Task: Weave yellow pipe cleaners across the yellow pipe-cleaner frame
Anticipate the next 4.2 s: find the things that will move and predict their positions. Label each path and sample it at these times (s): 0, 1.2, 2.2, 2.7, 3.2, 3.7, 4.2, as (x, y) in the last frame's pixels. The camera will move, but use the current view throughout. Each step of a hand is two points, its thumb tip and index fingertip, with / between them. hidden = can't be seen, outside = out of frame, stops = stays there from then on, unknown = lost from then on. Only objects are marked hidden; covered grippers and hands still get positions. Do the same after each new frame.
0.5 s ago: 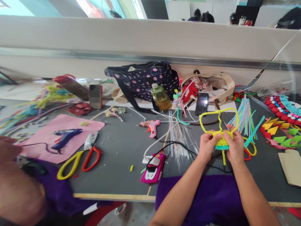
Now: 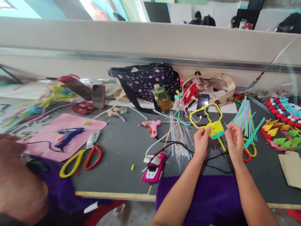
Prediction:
yellow pipe-cleaner frame with teal weaving: (214, 127) (220, 129) (223, 134) (222, 134) (224, 136) (213, 125) (211, 127)
left hand: (211, 127)/(210, 135) (216, 131)/(216, 136) (218, 133)/(219, 135) (217, 133)/(217, 136) (220, 135)/(218, 138) (209, 128)/(209, 132) (212, 129)/(212, 127)
right hand: (226, 132)/(229, 125) (222, 132)/(220, 130) (228, 131)/(224, 134) (226, 131)/(222, 134) (224, 132)/(223, 135) (220, 135)/(220, 137) (215, 138)/(215, 140)

